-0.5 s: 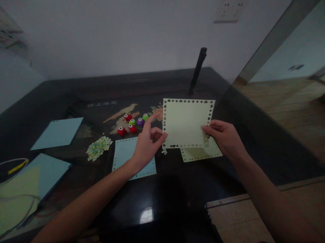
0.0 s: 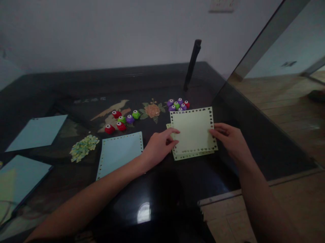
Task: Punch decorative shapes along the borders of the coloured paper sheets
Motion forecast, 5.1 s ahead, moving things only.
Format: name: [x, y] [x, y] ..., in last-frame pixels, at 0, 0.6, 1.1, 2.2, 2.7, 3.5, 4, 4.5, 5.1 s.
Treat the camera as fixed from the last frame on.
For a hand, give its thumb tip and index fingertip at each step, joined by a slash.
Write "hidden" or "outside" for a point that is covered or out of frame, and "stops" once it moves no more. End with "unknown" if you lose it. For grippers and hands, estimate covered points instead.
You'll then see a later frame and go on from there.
green paper sheet with punched border: [193, 131] [189, 138] stops
blue paper sheet with punched border: [121, 153] [121, 153] [121, 153] [121, 153] [121, 153] [121, 153] [121, 153] [120, 156] [138, 142]
left hand: [177, 141]/[180, 135] [176, 148]/[179, 142] [176, 149]/[179, 141] [164, 145]/[170, 136] [112, 141]/[116, 136] [122, 151]/[117, 137] [121, 151]/[117, 138] [114, 141]/[114, 135] [125, 151]/[127, 155]
right hand: [208, 130]/[208, 127] [204, 135]/[202, 132] [204, 135]/[203, 132] [206, 132]/[205, 133] [163, 137]/[161, 136] [140, 140]/[139, 133] [141, 138]/[141, 135] [137, 137]/[141, 137] [156, 125]/[159, 125]

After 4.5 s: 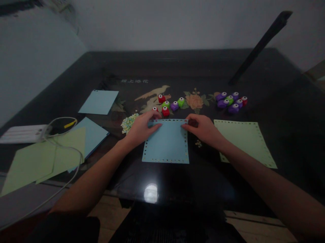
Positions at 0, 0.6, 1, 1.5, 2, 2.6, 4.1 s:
blue paper sheet with punched border: [166, 140] [192, 131] [200, 128] [201, 126] [201, 130] [222, 118] [244, 107]
red craft punch: [155, 111] [155, 111] [155, 111] [155, 111] [155, 111] [155, 111] [193, 141]
left hand: [160, 124]/[160, 118] [173, 136]/[173, 141] [178, 138]/[176, 144] [178, 142]/[176, 150] [178, 142]/[174, 152] [157, 113]/[154, 104] [196, 144]/[194, 135]
right hand: [182, 126]/[186, 127] [215, 118]/[216, 119] [207, 143]/[205, 146] [208, 144]/[204, 144] [205, 149]/[205, 151] [216, 138]/[216, 140] [230, 134]/[232, 124]

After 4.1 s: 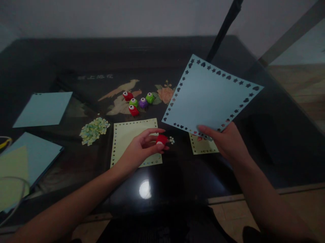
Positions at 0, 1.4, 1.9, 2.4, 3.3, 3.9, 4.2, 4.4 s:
blue paper sheet with punched border: [206, 99] [201, 104] [196, 107] [193, 110] [195, 114] stops
left hand: [165, 144]/[164, 134] [167, 151]/[163, 139] [167, 149]/[163, 141] stops
right hand: [197, 127]/[199, 117] [191, 135]/[195, 133] [189, 137]/[192, 134] [188, 138]/[189, 133] [187, 138]/[188, 128] [187, 138]/[189, 129] [188, 137]/[190, 125] [187, 138]/[188, 126]

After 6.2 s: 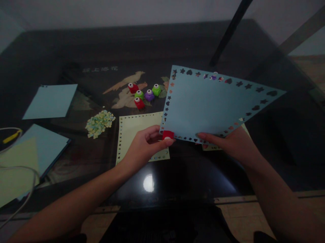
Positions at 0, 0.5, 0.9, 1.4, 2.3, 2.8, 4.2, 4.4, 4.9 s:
blue paper sheet with punched border: [207, 107] [207, 107] [207, 107] [208, 106] [212, 102] [208, 108] [228, 96] [229, 95] [236, 87]
red craft punch: [168, 136] [168, 136] [168, 137] [169, 136] [170, 137] [172, 138] [175, 141] [173, 139] [172, 137]
left hand: [174, 141]/[172, 135] [174, 141]/[172, 134] [175, 140]/[172, 135] [174, 141]/[172, 135] [176, 141]/[177, 135] [179, 145]/[176, 136] [174, 146]/[182, 131] [173, 146]/[179, 128] [175, 145]/[177, 134]
right hand: [198, 133]/[199, 119] [198, 132]/[198, 122] [198, 132]/[199, 118] [198, 133]/[199, 119] [199, 134]/[200, 124] [199, 132]/[200, 119] [213, 126]/[218, 124] [214, 125]/[219, 127] [222, 115]/[220, 106]

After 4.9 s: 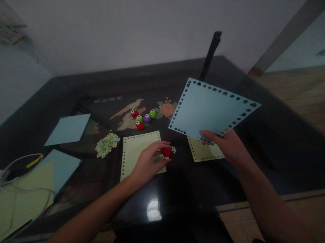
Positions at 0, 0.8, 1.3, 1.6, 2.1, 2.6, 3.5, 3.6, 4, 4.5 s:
blue paper sheet with punched border: [208, 110] [236, 118] [236, 122] [230, 126] [219, 129] [216, 126] [213, 138] [213, 139] [211, 139] [210, 140]
red craft punch: [167, 152] [178, 113] [182, 108] [185, 106] stops
left hand: [169, 159]/[170, 149] [180, 117]/[182, 111] [184, 111]/[184, 109] [187, 108]/[186, 100] [194, 127]/[193, 130] [189, 129]/[189, 129] [190, 142]/[193, 141] stops
right hand: [202, 132]/[201, 123] [230, 135]/[228, 132] [237, 133]/[230, 136] [234, 135]/[229, 136] [224, 138]/[223, 136] [229, 135]/[227, 129] [229, 140]/[227, 130] [228, 140]/[226, 130] [226, 141]/[224, 131] [225, 141]/[221, 134]

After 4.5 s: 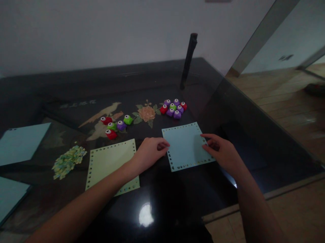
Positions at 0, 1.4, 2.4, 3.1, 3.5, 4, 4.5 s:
blue paper sheet with punched border: [187, 146] [171, 152] stops
green paper sheet with punched border: [112, 164] [112, 164] [112, 164] [111, 169] [105, 167] [96, 146] [97, 149]
left hand: [168, 149]/[171, 149] [94, 154]/[100, 147] [111, 166]/[105, 146] [94, 162]/[98, 151] [91, 163]/[90, 172] [94, 159]/[95, 167] [99, 165]/[96, 174]
right hand: [203, 145]/[200, 137] [165, 146]/[165, 143] [134, 152]/[133, 141] [135, 151]/[136, 147] [128, 148]/[132, 143] [123, 148]/[125, 149] [123, 146]/[127, 148]

